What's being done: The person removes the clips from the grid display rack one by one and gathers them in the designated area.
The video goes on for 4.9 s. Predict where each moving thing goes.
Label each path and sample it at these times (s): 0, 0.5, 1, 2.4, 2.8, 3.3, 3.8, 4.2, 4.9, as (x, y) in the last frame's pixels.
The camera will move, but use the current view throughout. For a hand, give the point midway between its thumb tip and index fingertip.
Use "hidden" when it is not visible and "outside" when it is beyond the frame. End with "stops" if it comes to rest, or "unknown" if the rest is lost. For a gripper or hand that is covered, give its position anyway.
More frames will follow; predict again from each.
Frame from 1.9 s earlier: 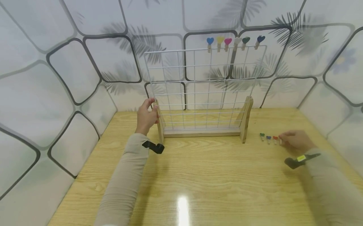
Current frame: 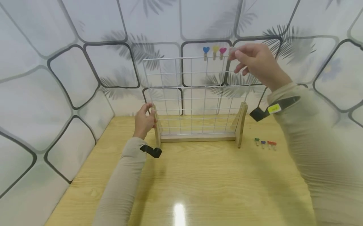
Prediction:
light blue heart clip: (206, 53) (206, 53) (205, 52) (240, 82) (258, 106) (277, 128) (280, 140) (279, 146) (279, 145)
right hand: (231, 56) (208, 44) (204, 48) (239, 80) (258, 102) (275, 126) (279, 137) (278, 142) (283, 137)

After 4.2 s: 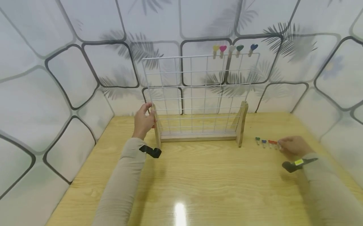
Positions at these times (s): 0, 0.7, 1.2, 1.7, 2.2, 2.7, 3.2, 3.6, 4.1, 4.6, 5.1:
yellow heart clip: (216, 51) (216, 51) (216, 51) (216, 51) (216, 51) (214, 50) (213, 47) (216, 53) (244, 77) (272, 110) (287, 138)
right hand: (278, 141) (283, 136) (278, 96) (253, 58) (223, 44) (213, 47) (213, 47) (215, 51) (243, 75) (270, 107) (285, 133)

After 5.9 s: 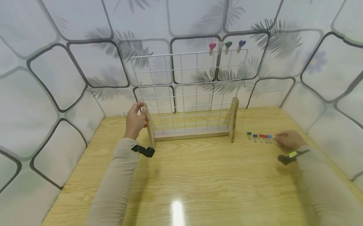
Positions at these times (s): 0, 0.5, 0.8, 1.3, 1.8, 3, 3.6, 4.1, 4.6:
pink heart clip: (212, 48) (212, 48) (212, 48) (212, 48) (211, 48) (250, 79) (275, 123) (281, 139) (279, 141)
right hand: (275, 136) (270, 100) (249, 76) (216, 43) (210, 44) (249, 78) (273, 121) (278, 136) unknown

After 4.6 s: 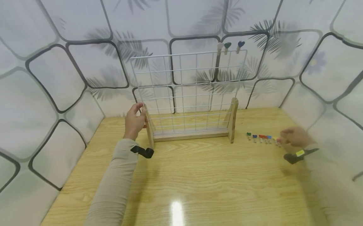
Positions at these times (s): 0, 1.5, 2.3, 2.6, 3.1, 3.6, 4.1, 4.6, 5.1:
white heart clip: (220, 48) (219, 47) (230, 65) (256, 91) (278, 127) (285, 142) stops

